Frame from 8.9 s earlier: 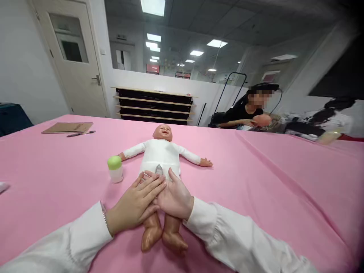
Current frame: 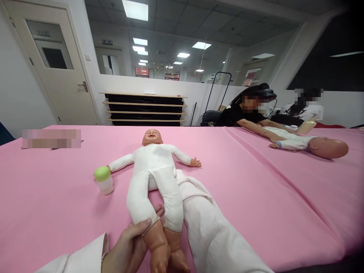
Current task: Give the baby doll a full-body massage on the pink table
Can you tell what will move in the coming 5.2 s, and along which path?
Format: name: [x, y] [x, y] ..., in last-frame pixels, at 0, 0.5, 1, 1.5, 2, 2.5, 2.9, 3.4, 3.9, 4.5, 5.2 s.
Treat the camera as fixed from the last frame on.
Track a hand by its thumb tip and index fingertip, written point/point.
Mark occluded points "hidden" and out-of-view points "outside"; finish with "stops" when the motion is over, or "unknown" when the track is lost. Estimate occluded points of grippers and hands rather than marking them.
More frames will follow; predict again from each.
left hand: [150, 216]/[167, 208] [131, 191]/[125, 179] [96, 169]/[83, 156] [111, 172]/[103, 161] [118, 187]/[124, 172] [119, 189]/[128, 175] [119, 188]/[127, 176] [137, 157]/[141, 147] [157, 133]/[154, 128] [152, 133]/[154, 129] [152, 132]/[154, 130]

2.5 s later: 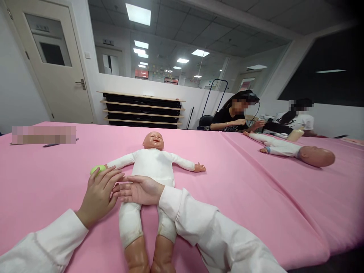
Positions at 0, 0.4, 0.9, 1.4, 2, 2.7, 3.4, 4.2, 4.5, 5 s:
left hand: [116, 189]/[126, 175] [115, 188]/[124, 176] [136, 157]/[140, 148] [155, 134]/[153, 129] stops
right hand: [125, 177]/[116, 185] [126, 178]/[117, 183] [141, 148]/[135, 151] [159, 134]/[159, 130] [160, 136]/[156, 132] [158, 135]/[157, 132] [160, 136]/[157, 132] [158, 136]/[157, 132] stops

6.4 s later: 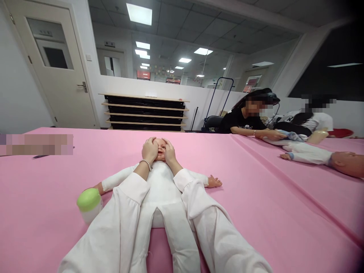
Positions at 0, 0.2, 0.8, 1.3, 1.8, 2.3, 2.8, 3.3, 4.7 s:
left hand: [155, 142]/[157, 138] [157, 142]/[157, 138] [157, 142]/[157, 138] [153, 143]/[156, 138] [159, 154]/[153, 142] [155, 156]/[152, 145] [158, 158]/[152, 145] [159, 158]/[152, 146] [153, 154]/[152, 147]
right hand: [164, 144]/[161, 139] [161, 143]/[161, 139] [163, 144]/[161, 139] [166, 146]/[161, 139] [160, 155]/[165, 143] [161, 157]/[165, 145] [160, 159]/[166, 145] [160, 157]/[165, 145] [164, 152]/[164, 146]

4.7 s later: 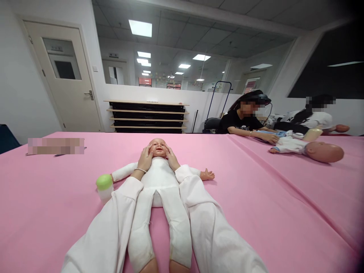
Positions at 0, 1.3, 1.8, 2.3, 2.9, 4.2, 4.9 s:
small bottle with green cap: [105, 188] [105, 188] [105, 188] [105, 188] [105, 188] [115, 195] [91, 190]
left hand: [154, 150]/[153, 144] [145, 158]/[149, 155] [142, 163]/[147, 159] [136, 186]/[143, 180] [100, 193]/[92, 175] [116, 203]/[122, 187] [119, 207]/[126, 186]

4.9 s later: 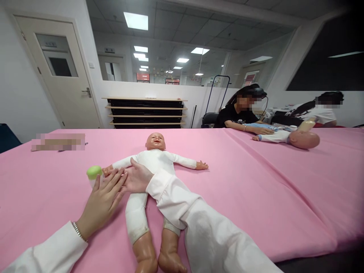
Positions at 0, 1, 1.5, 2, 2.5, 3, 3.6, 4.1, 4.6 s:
left hand: [122, 192]/[126, 174] [128, 201]/[139, 185] [121, 194]/[127, 176] [141, 175]/[144, 159] [148, 179]/[156, 169] [138, 167]/[139, 159] [145, 175]/[152, 166] [140, 167]/[141, 158] [145, 174]/[151, 165]
right hand: [132, 157]/[109, 170] [131, 159]/[103, 181] [126, 167]/[115, 172] [152, 171]/[143, 167] [157, 172]/[148, 172] [169, 164]/[163, 157] [161, 169]/[154, 163] [166, 173]/[158, 169] [162, 176]/[152, 170]

